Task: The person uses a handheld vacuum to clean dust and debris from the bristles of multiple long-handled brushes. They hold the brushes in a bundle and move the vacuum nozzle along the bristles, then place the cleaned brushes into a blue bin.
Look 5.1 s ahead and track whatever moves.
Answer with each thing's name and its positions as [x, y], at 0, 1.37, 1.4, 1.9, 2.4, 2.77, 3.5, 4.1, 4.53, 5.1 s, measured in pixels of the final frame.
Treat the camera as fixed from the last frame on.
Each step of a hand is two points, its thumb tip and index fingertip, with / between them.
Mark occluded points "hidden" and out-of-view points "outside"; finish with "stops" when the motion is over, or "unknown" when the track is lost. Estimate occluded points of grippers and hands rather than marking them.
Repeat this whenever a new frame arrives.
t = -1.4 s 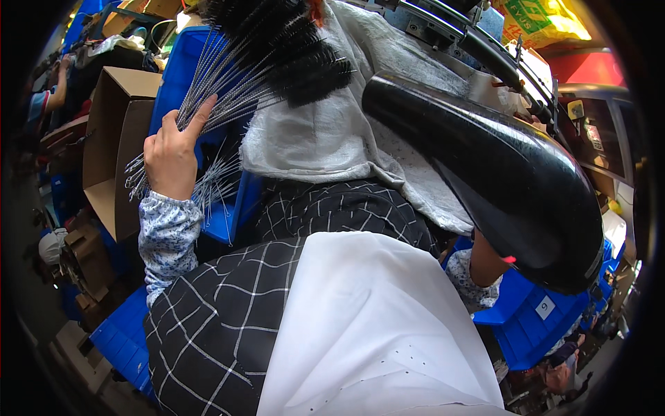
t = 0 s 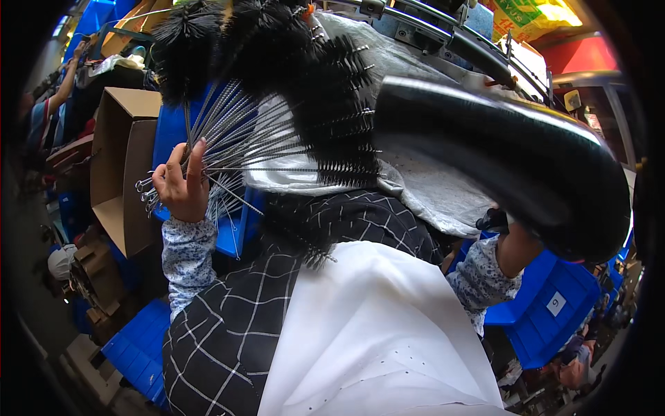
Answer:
black handheld blow dryer: [519, 161] [517, 156] [514, 163] [509, 114] [522, 113] [531, 112] [516, 130] [525, 154] [521, 150] [544, 127]
bundle of black wire-handled brushes: [265, 109] [269, 137] [268, 136] [245, 105] [247, 98] [234, 107] [221, 124] [209, 116] [203, 98] [244, 122]
left hand: [190, 159]/[198, 138] [213, 164]/[223, 146] [215, 163]/[223, 144] [252, 189]/[233, 148] [258, 200]/[265, 151] [238, 224]/[234, 199] [211, 232]/[235, 162] [217, 234]/[226, 140] [251, 207]/[230, 136] [204, 166]/[208, 137]
right hand: [517, 188]/[537, 177] [508, 202]/[517, 186] [510, 200]/[518, 184] [504, 167]/[508, 152] [507, 169]/[517, 164] [519, 178]/[532, 165] [504, 178]/[513, 164] [516, 193]/[527, 179] [517, 186]/[527, 176] [529, 187]/[534, 171]

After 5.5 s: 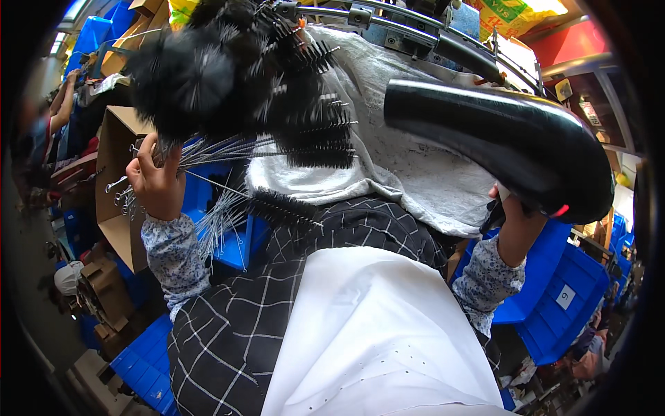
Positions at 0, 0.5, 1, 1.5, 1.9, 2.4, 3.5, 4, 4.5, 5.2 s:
black handheld blow dryer: [511, 137] [508, 137] [489, 134] [511, 96] [532, 120] [533, 122] [531, 88] [515, 129] [518, 121] [515, 112]
bundle of black wire-handled brushes: [226, 109] [196, 138] [236, 104] [249, 100] [224, 118] [259, 114] [197, 121] [187, 122] [192, 123] [179, 126]
left hand: [165, 160]/[173, 135] [170, 153]/[148, 141] [249, 177]/[213, 134] [286, 200]/[275, 156] [265, 172]/[259, 151] [231, 164]/[229, 141] [205, 230]/[223, 176] [201, 216]/[199, 140] [190, 241]/[180, 208] [221, 238]/[224, 216]
right hand: [505, 187]/[515, 170] [493, 192]/[510, 176] [494, 175]/[503, 162] [504, 166]/[509, 150] [521, 173]/[522, 165] [534, 171]/[544, 162] [522, 155]/[521, 140] [508, 166]/[518, 152] [515, 169]/[520, 148] [518, 167]/[524, 147]

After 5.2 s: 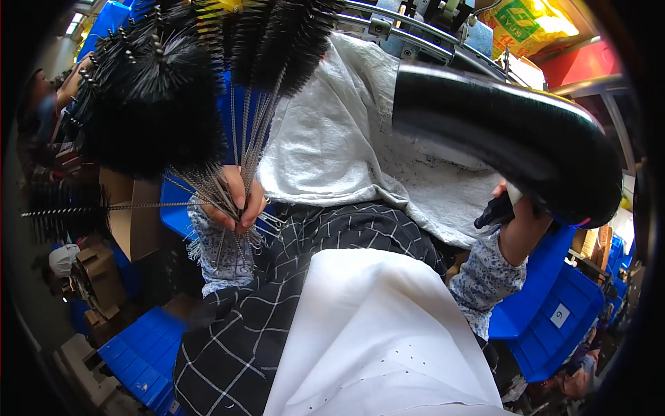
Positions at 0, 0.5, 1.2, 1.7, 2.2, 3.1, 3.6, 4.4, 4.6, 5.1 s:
black handheld blow dryer: [522, 130] [551, 131] [535, 158] [540, 154] [532, 148] [535, 162] [576, 196] [569, 207] [568, 204] [560, 200]
bundle of black wire-handled brushes: [197, 114] [241, 72] [262, 101] [251, 81] [292, 111] [300, 122] [313, 126] stops
bundle of black wire-handled brushes: hidden hidden [224, 203] [224, 203] [224, 203] [224, 203] [224, 203] [218, 181] [219, 182] [195, 164]
left hand: [234, 225]/[240, 203] [239, 139]/[227, 111] [197, 121]/[216, 103] [215, 131]/[188, 91] [344, 111]/[340, 105] [385, 156]/[384, 123] [201, 181]/[187, 181] [228, 205]/[222, 197] [227, 209]/[220, 202] [206, 206]/[205, 197]
right hand: [522, 180]/[528, 163] [535, 183]/[541, 169] [523, 201]/[538, 191] [528, 200]/[538, 186] [519, 198]/[532, 181] [519, 199]/[526, 191] [547, 226]/[550, 220] [543, 237]/[542, 229] [542, 233]/[543, 226] [539, 228]/[544, 222]

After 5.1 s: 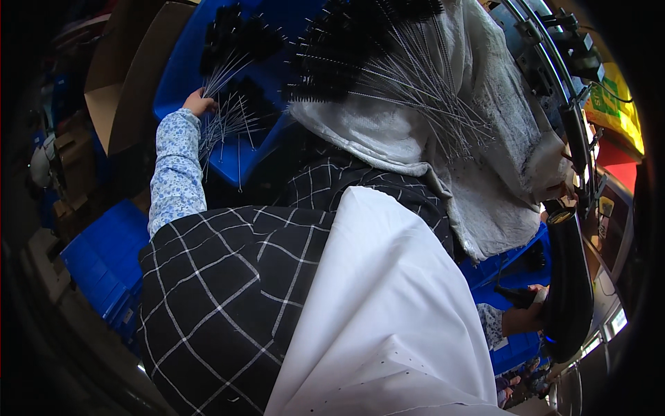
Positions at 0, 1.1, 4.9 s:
black handheld blow dryer: [568, 283] [568, 283] [579, 270]
bundle of black wire-handled brushes: [226, 64] [139, 77] [417, 74]
left hand: [211, 105]/[212, 94] [164, 108]/[164, 109] [323, 197]/[355, 148]

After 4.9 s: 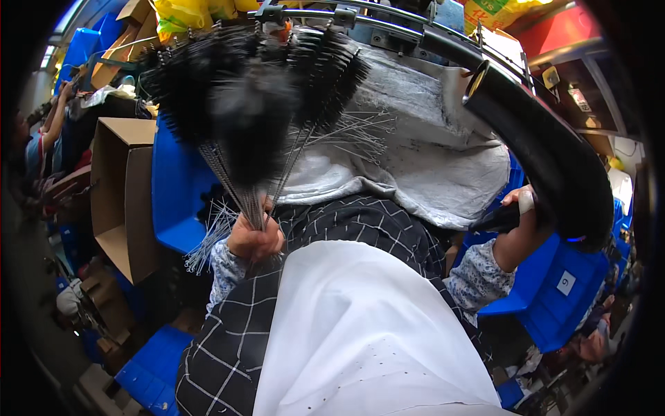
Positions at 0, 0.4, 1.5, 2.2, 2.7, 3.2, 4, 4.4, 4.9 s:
black handheld blow dryer: [549, 154] [524, 183] [529, 160] [526, 163] [538, 153] [530, 159] [520, 173] [523, 164] [509, 164]
bundle of black wire-handled brushes: [249, 130] [252, 128] [217, 109] [199, 112] [191, 106] [194, 105] [187, 119] [211, 142] [212, 105]
left hand: [259, 237]/[266, 196] [253, 239]/[268, 209] [244, 210]/[244, 182] [243, 208]/[238, 178] [236, 206]/[224, 179] [238, 187]/[230, 158] [224, 184]/[224, 161] [230, 185]/[226, 171] [235, 188]/[211, 143]
right hand: [522, 198]/[524, 196] [513, 205]/[519, 199] [513, 205]/[519, 189] [512, 204]/[525, 190] [519, 197]/[526, 189] [520, 196]/[524, 188] [517, 198]/[528, 188] [511, 192]/[524, 181] [518, 188]/[531, 171]

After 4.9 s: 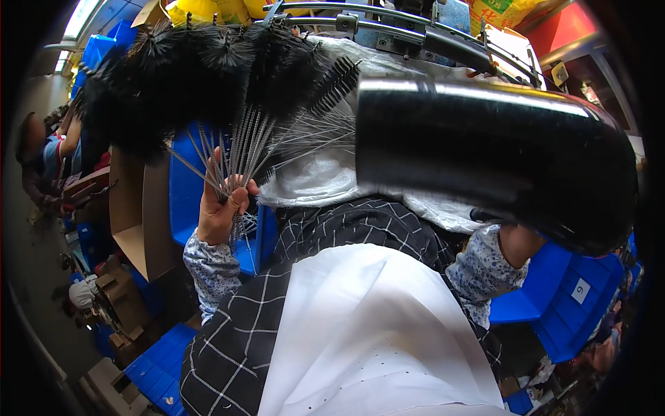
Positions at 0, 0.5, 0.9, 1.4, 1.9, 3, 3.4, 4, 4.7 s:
black handheld blow dryer: [509, 156] [514, 135] [520, 180] [534, 151] [526, 136] [514, 158] [521, 152] [535, 142] [563, 156]
bundle of black wire-handled brushes: [218, 114] [203, 128] [252, 116] [224, 85] [240, 91] [250, 100] [246, 98] [244, 94] [279, 82]
left hand: [242, 191]/[219, 150] [248, 190]/[250, 187] [204, 183]/[204, 165] [167, 161]/[169, 142] [174, 158]/[183, 137] [181, 160]/[196, 136] [182, 165]/[192, 145] [267, 185]/[269, 169] [251, 169]/[249, 141]
right hand: [519, 180]/[532, 162] [523, 173]/[531, 160] [532, 181]/[533, 172] [520, 198]/[529, 187] [510, 190]/[518, 181] [496, 201]/[515, 189] [504, 199]/[515, 189] [523, 186]/[533, 178] [543, 204]/[547, 190]

